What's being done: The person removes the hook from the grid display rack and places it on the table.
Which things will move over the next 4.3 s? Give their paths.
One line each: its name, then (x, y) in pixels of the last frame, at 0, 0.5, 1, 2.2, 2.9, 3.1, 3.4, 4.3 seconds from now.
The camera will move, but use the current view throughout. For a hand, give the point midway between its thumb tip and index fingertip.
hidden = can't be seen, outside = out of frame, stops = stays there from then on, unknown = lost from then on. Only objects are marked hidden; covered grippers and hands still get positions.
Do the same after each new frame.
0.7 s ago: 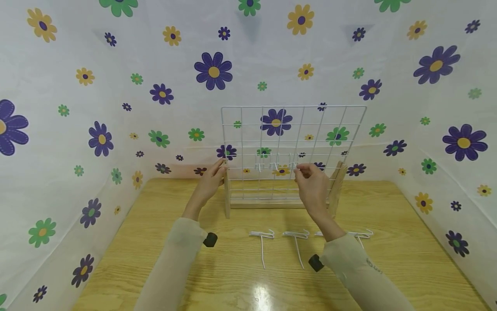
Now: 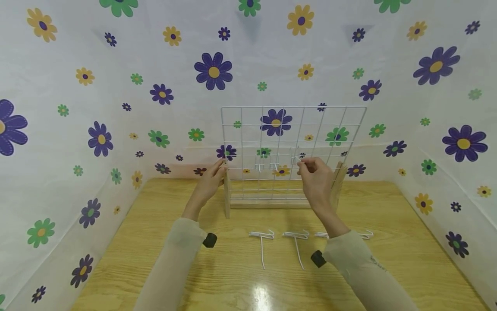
small white wire hook: (295, 160) (300, 160) (310, 165) (348, 189) (357, 211) (357, 216) (356, 222) (352, 244)
right hand: (300, 162) (304, 161) (314, 168) (351, 196) (359, 218) (360, 223) (359, 229) (354, 244)

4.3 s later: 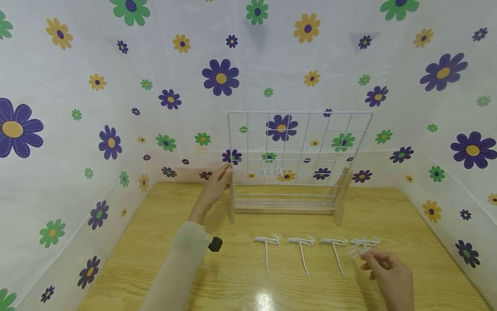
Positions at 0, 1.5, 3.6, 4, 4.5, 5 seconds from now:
small white wire hook: (358, 251) (357, 263) (361, 271) stops
right hand: (360, 250) (362, 267) (363, 284) (363, 280) (357, 254) (345, 223)

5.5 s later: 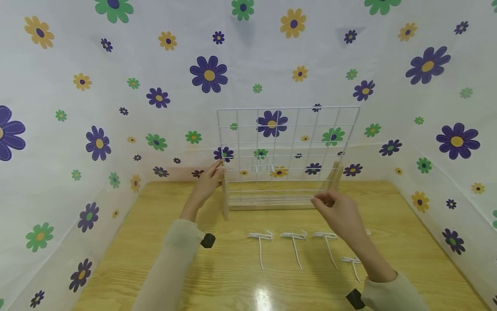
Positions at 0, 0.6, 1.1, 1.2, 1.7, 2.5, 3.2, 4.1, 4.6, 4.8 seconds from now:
small white wire hook: (272, 168) (272, 168) (272, 168) (272, 168) (271, 167) (274, 162) (276, 162) (293, 162) (305, 164) (310, 169)
right hand: (312, 198) (289, 181) (275, 173) (273, 173) (272, 171) (279, 162) (281, 162) (299, 166) (311, 171) (315, 175)

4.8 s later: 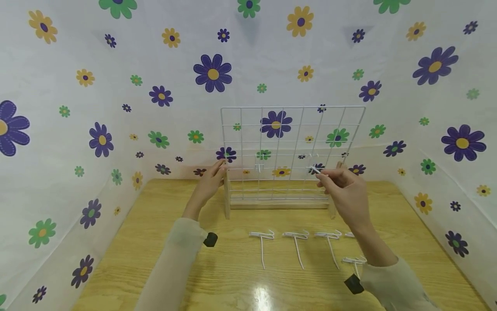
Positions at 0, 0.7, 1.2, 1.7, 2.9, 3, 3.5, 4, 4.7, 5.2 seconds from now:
small white wire hook: (313, 168) (322, 185) (326, 202) (324, 220) (323, 235) (322, 236) (317, 245) (315, 250) (315, 252) (317, 255)
right hand: (318, 175) (329, 193) (331, 211) (329, 227) (327, 239) (327, 241) (322, 246) (319, 252) (319, 256) (321, 262)

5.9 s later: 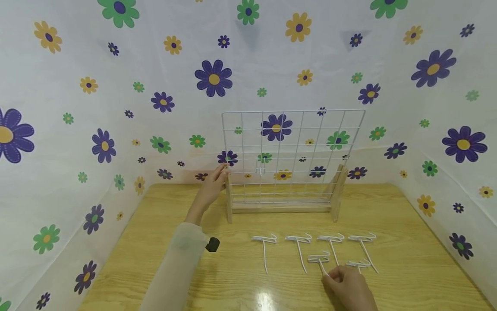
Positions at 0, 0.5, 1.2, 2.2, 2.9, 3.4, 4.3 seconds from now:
right hand: (323, 275) (323, 278) (324, 278) (324, 270) (315, 236) (307, 214) (285, 192)

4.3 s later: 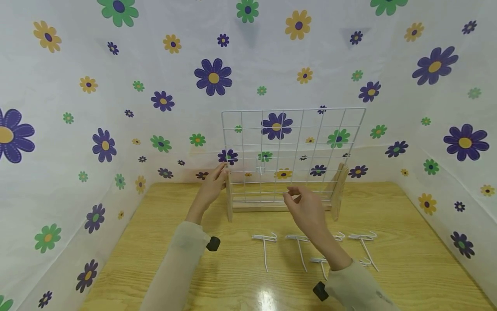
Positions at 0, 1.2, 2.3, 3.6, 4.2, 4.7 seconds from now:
small white wire hook: (261, 170) (261, 170) (261, 167) (267, 168) (275, 169) (283, 175)
right hand: (285, 191) (260, 174) (263, 169) (272, 173) (281, 176) (290, 186)

